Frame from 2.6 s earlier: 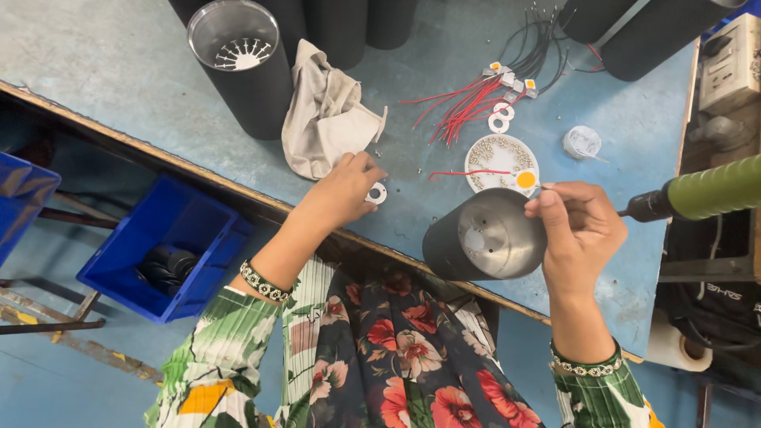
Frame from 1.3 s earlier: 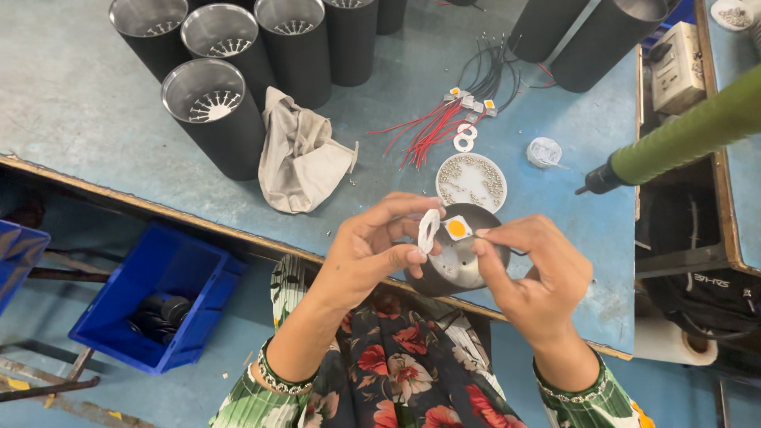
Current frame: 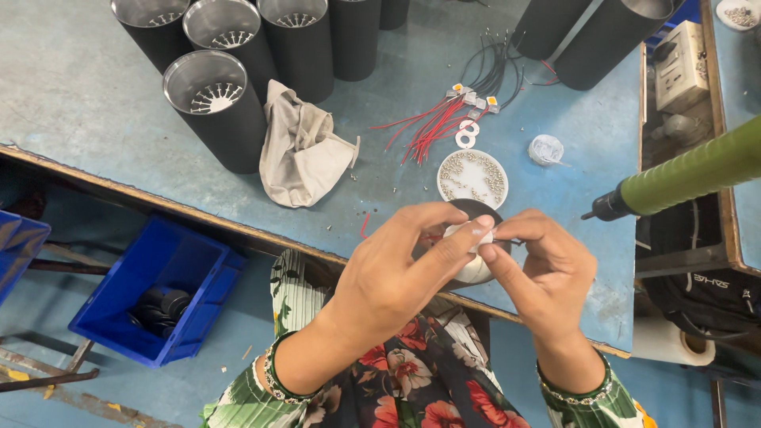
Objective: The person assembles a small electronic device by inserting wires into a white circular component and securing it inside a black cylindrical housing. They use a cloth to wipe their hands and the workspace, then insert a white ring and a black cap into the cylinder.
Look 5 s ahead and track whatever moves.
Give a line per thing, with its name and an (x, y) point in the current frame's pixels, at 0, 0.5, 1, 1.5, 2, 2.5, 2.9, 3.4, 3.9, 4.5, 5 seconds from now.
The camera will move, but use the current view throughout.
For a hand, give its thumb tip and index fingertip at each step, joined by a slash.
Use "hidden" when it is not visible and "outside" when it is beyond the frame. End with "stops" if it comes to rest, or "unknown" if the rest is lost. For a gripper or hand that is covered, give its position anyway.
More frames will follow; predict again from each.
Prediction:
LED chip with red and black wires: (473, 234) (471, 279) (467, 307) (455, 308) (449, 301) (448, 305) (448, 301) (456, 293) (481, 199) (563, 162) (503, 196)
white plastic ring holder: (467, 235) (471, 278) (467, 307) (455, 308) (449, 301) (448, 305) (448, 301) (456, 293) (482, 199) (566, 160) (505, 196)
left hand: (467, 257)/(483, 221) (447, 284)/(447, 259) (436, 312)/(443, 299) (429, 304)/(436, 301) (425, 300)/(428, 294) (423, 307)/(426, 300) (425, 301)/(425, 295) (431, 290)/(430, 288) (467, 197)/(455, 185) (539, 162)/(523, 171) (482, 191)/(471, 198)
right hand: (486, 250)/(496, 236) (484, 270)/(506, 263) (475, 290)/(498, 302) (473, 297)/(482, 311) (452, 300)/(473, 302) (462, 294)/(472, 305) (459, 293)/(475, 299) (468, 284)/(483, 291) (503, 212)/(502, 208) (587, 171)/(579, 177) (526, 208)/(527, 209)

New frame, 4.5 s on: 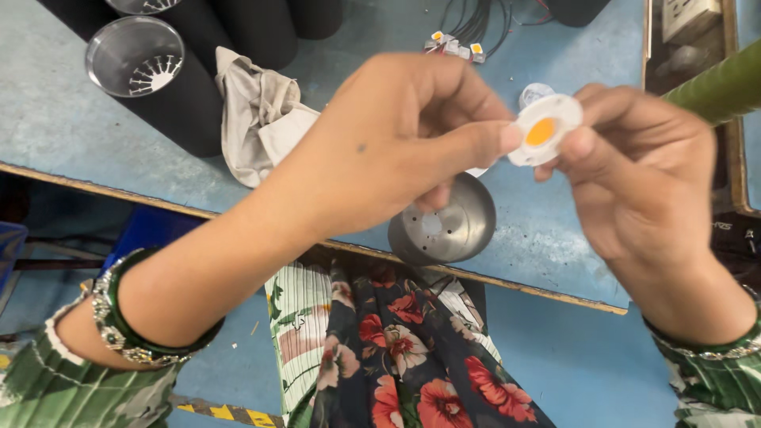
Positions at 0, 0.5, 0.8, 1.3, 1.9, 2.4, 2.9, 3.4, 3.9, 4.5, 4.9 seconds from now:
LED chip with red and black wires: (541, 132) (478, 172) (457, 200) (548, 164) (467, 195) (472, 194) (476, 176) (472, 178) (467, 177) (469, 190) (471, 200)
white plastic ring holder: (545, 130) (480, 172) (458, 200) (553, 161) (469, 194) (474, 194) (478, 176) (474, 178) (469, 176) (472, 190) (472, 199)
left hand: (507, 139)/(492, 147) (448, 173)/(440, 179) (435, 199)/(430, 198) (509, 167)/(489, 152) (444, 196)/(435, 198) (453, 192)/(442, 191) (459, 171)/(450, 172) (453, 172)/(445, 179) (449, 169)/(442, 177) (451, 186)/(444, 182) (457, 195)/(444, 197)
right hand: (573, 141)/(564, 147) (507, 184)/(510, 183) (479, 210)/(483, 210) (600, 176)/(588, 186) (503, 200)/(500, 219) (505, 201)/(498, 210) (510, 181)/(502, 189) (502, 184)/(497, 190) (498, 182)/(491, 190) (497, 203)/(495, 205) (490, 209)/(491, 211)

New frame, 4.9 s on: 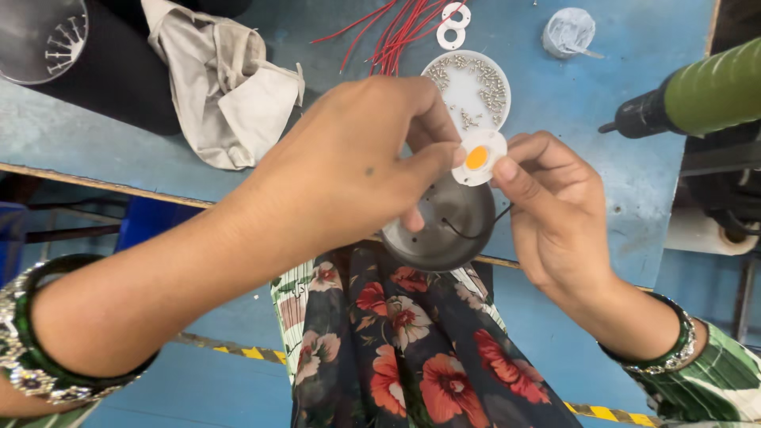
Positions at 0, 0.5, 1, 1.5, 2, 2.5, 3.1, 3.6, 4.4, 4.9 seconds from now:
LED chip with red and black wires: (477, 158) (472, 156) (482, 153) (478, 156) (482, 146) (473, 158) (462, 144) (415, 145) (435, 169) (434, 193)
white plastic ring holder: (479, 157) (474, 156) (484, 152) (481, 156) (485, 146) (476, 158) (465, 144) (417, 144) (436, 167) (436, 191)
left hand: (454, 157)/(439, 157) (453, 151)/(436, 151) (467, 143)/(449, 143) (458, 148)/(444, 148) (466, 134)/(453, 131) (453, 155)/(441, 151) (436, 140)/(433, 137) (381, 148)/(379, 143) (405, 170)/(399, 161) (407, 192)/(397, 181)
right hand: (505, 167)/(505, 168) (500, 166)/(499, 165) (509, 164)/(506, 166) (507, 166)/(504, 167) (510, 164)/(508, 163) (501, 175)/(499, 171) (487, 158)/(493, 159) (438, 156)/(456, 152) (469, 176)/(469, 171) (466, 206)/(472, 196)

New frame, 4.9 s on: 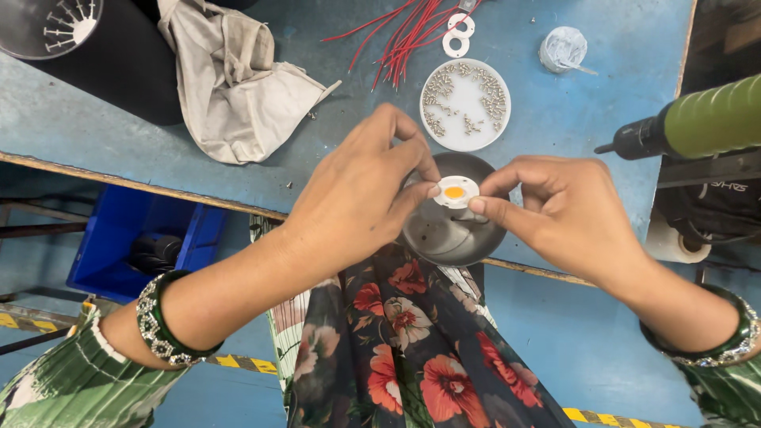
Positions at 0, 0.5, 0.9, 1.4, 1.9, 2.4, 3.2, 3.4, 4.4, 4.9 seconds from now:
LED chip with red and black wires: (454, 193) (460, 199) (460, 195) (462, 194) (467, 206) (457, 226) (459, 232) (460, 236) (462, 248) (453, 266)
white plastic ring holder: (455, 191) (461, 197) (461, 193) (463, 193) (467, 204) (457, 226) (459, 232) (460, 236) (462, 248) (453, 266)
left hand: (432, 190)/(423, 179) (436, 198)/(429, 183) (441, 197)/(428, 180) (438, 196)/(428, 176) (440, 210)/(430, 184) (426, 259)/(409, 252) (420, 261)/(399, 259) (424, 251)/(414, 248) (425, 259)/(412, 261) (421, 299)/(414, 290)
right hand: (481, 207)/(486, 198) (483, 214)/(488, 206) (482, 209)/(484, 202) (481, 210)/(484, 202) (486, 220)/(496, 207) (493, 237)/(488, 224) (475, 238)/(485, 227) (473, 245)/(485, 232) (471, 247)/(480, 236) (486, 267)/(478, 266)

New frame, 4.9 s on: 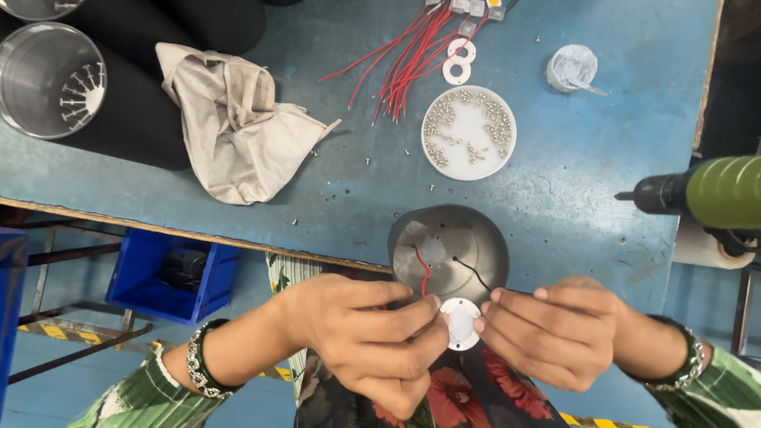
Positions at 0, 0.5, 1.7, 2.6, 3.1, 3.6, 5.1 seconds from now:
LED chip with red and black wires: (459, 323) (458, 328) (463, 321) (461, 330) (466, 334) (461, 325) (469, 360)
white plastic ring holder: (459, 323) (458, 328) (463, 322) (461, 331) (466, 335) (461, 327) (469, 360)
left hand: (424, 369)/(416, 360) (424, 343)/(412, 355) (438, 337)/(429, 319) (432, 342)/(420, 322) (436, 343)/(423, 337) (450, 321)/(425, 310) (458, 399)/(428, 391)
right hand: (495, 316)/(486, 316) (498, 322)/(485, 320) (476, 327)/(486, 309) (474, 333)/(488, 320) (471, 336)/(525, 337) (477, 330)/(533, 327) (529, 395)/(538, 388)

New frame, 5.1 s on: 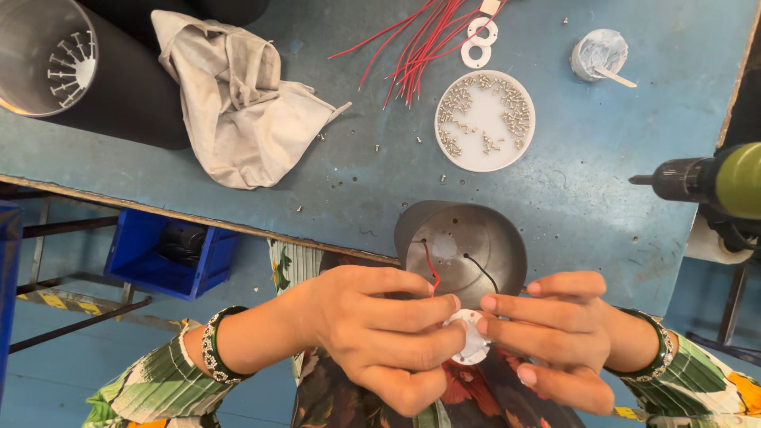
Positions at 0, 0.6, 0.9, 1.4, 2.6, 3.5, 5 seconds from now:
LED chip with red and black wires: (471, 338) (466, 315) (467, 306) (465, 305) (469, 286) (464, 287) (469, 297)
white plastic ring holder: (471, 338) (466, 315) (467, 306) (465, 305) (470, 286) (464, 287) (469, 297)
left hand: (459, 377)/(430, 368) (436, 324)/(430, 334) (435, 319)/(438, 311) (430, 316)/(425, 331) (443, 283)/(461, 301) (435, 283)/(447, 304) (440, 298)/(458, 291)
right hand: (530, 373)/(540, 367) (504, 340)/(544, 354) (487, 313)/(541, 345) (487, 318)/(535, 342) (475, 296)/(530, 326) (504, 331)/(530, 346) (488, 298)/(519, 349)

